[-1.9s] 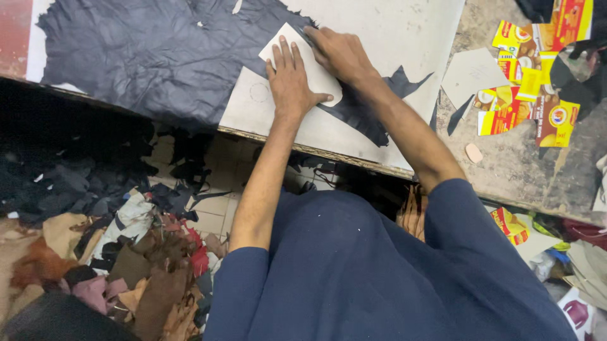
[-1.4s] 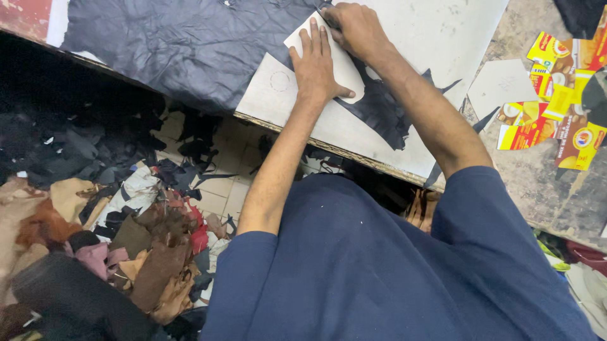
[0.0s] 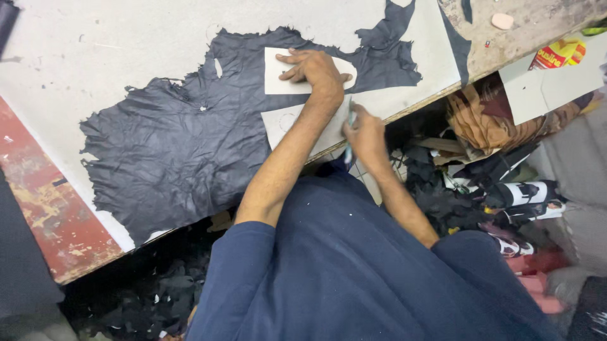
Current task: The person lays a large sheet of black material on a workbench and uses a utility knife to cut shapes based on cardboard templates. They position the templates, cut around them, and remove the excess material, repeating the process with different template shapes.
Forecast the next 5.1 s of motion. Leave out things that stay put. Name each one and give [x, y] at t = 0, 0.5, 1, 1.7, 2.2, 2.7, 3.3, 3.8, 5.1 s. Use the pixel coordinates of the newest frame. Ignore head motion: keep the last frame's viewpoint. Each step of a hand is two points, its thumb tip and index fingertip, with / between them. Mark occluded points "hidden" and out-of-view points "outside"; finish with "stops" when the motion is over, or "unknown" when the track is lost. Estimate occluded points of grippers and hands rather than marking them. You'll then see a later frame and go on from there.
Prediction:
teal utility knife: [351, 123] [310, 42] hidden hidden [423, 33] hidden hidden hidden [363, 88]
tapered round-tipped cardboard template: [303, 72] [303, 72] [303, 72] [303, 72] [303, 72] [303, 72] [303, 72] [303, 72] [314, 81]
left hand: [342, 77]/[291, 47] [302, 78]/[291, 61] [326, 77]/[298, 67] [322, 78]/[282, 55] [283, 62]/[284, 61] [283, 64]/[312, 53] [277, 62]/[314, 53] [278, 73]/[310, 54] [307, 87]/[309, 64]
right hand: [346, 121]/[352, 104] [320, 44]/[311, 34] [272, 66]/[263, 68] outside [436, 51]/[426, 42] [290, 95]/[281, 90] [336, 98]/[322, 88] [369, 61]/[356, 64] [376, 83]/[366, 71]

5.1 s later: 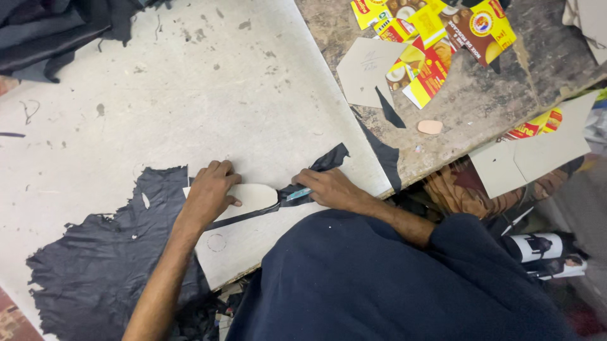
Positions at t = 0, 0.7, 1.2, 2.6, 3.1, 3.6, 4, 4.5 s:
large black leather sheet: [109, 265] [109, 265] [109, 265] [113, 327] [62, 179] [214, 168] [216, 170] [202, 159]
teal utility knife: [298, 194] [391, 171] [480, 184] [327, 135] stops
tapered round-tipped cardboard template: [242, 200] [304, 65] [333, 54] stops
jagged black leather offcut: [321, 170] [368, 180] [461, 200] hidden [482, 196] stops
left hand: [239, 202]/[239, 181] [291, 62]/[290, 46] [301, 100]/[277, 68] outside outside [204, 218]/[188, 215] [241, 169]/[212, 147] [265, 166]/[241, 137]
right hand: [311, 188]/[298, 181] [375, 165]/[376, 161] [469, 188]/[476, 186] [185, 221]/[183, 215] [265, 94]/[267, 71] [322, 176]/[317, 151] [303, 187]/[296, 154] [274, 218]/[266, 193]

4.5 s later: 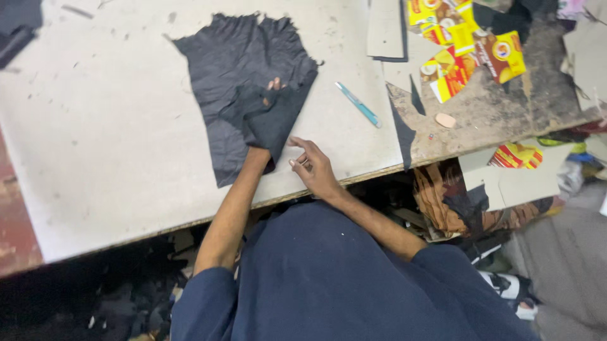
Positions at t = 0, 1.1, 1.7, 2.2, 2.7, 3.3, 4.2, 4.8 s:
C-shaped cardboard template: [462, 38] [457, 69] [469, 65] [251, 155] [257, 162] [246, 160] stops
left hand: [291, 124]/[279, 91] [254, 70]/[231, 38] [314, 184]/[325, 177] [303, 190]/[314, 176] [250, 163]/[240, 132] [183, 319]/[148, 305] outside/[132, 322] outside/[175, 333]
right hand: [291, 168]/[292, 141] [431, 77]/[477, 74] [473, 67]/[494, 57] [315, 155]/[298, 147] [322, 150]/[301, 135] [295, 178]/[296, 156] [284, 176]/[281, 154] [283, 176]/[280, 154]

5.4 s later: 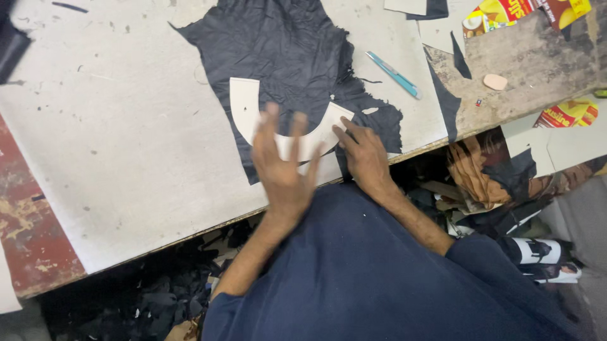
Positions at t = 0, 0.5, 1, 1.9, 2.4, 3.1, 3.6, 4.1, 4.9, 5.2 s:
C-shaped cardboard template: [283, 146] [290, 127] [309, 106] [322, 108] [324, 107] [326, 110] [325, 105] [328, 109] [300, 118] [300, 117]
left hand: [329, 157]/[286, 118] [310, 142]/[272, 84] [323, 133]/[306, 60] [327, 132]/[314, 60] [332, 127]/[313, 57] [323, 132]/[311, 53] [319, 126]/[310, 50] [320, 128]/[309, 48] [292, 124]/[311, 50] [291, 125]/[311, 50]
right hand: [344, 148]/[336, 125] [389, 131]/[400, 129] [393, 129]/[403, 128] [379, 153]/[378, 142] [385, 141]/[386, 131] [386, 136]/[389, 117] [329, 176]/[314, 154] [344, 171]/[333, 150] [352, 162]/[359, 129] [370, 143]/[381, 114]

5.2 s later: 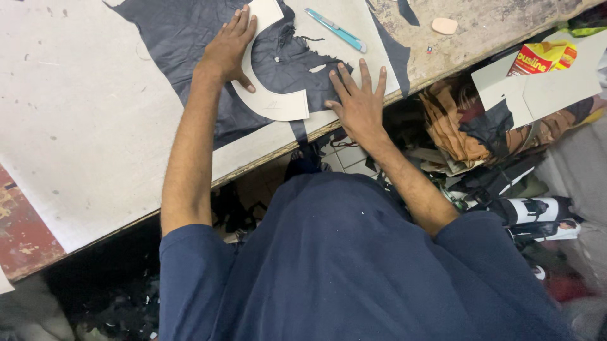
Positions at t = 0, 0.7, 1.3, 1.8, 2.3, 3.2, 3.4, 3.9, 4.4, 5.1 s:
teal utility knife: [337, 30] [337, 30] [337, 30] [337, 30] [337, 30] [337, 30] [332, 27] [330, 21] outside [324, 36]
C-shaped cardboard template: [249, 83] [252, 71] [254, 68] [248, 67] [249, 67] [243, 71] [239, 61] stops
left hand: [249, 96]/[256, 14] [257, 87]/[254, 3] [267, 93]/[259, 11] [267, 101]/[252, 23] [268, 100]/[258, 20] [306, 105]/[279, 26] [306, 105]/[272, 28] [298, 100]/[269, 22] [288, 99]/[279, 12] [287, 100]/[275, 10]
right hand: [327, 105]/[332, 73] [318, 116]/[313, 100] [331, 121]/[320, 103] [335, 122]/[323, 103] [335, 123]/[324, 104] [333, 108]/[326, 98] [347, 52]/[344, 37] [336, 27]/[340, 15] outside [329, 38]/[314, 26]

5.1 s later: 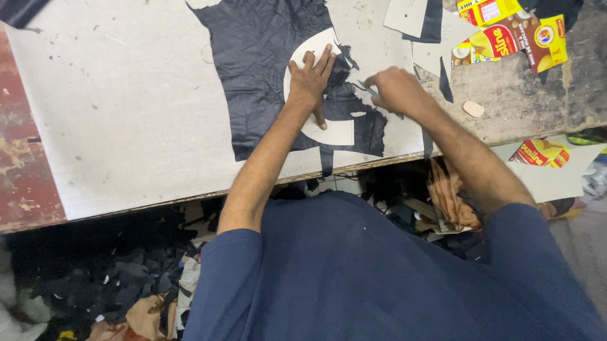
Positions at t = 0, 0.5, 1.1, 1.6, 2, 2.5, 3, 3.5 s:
teal utility knife: [369, 89] [399, 105] [362, 137] [359, 173] [308, 78] [325, 57] [320, 70] [297, 90]
left hand: [318, 132]/[332, 54] [319, 129]/[332, 53] [327, 135]/[333, 60] [330, 134]/[341, 59] [326, 106]/[351, 68] [354, 61]/[358, 72] [357, 137]/[373, 103] [351, 136]/[378, 93]
right hand: [374, 92]/[363, 79] [398, 117]/[402, 100] [357, 146]/[362, 128] [350, 186]/[358, 167] [300, 80]/[315, 62] [323, 42]/[340, 31] [318, 62]/[335, 51] [291, 84]/[308, 68]

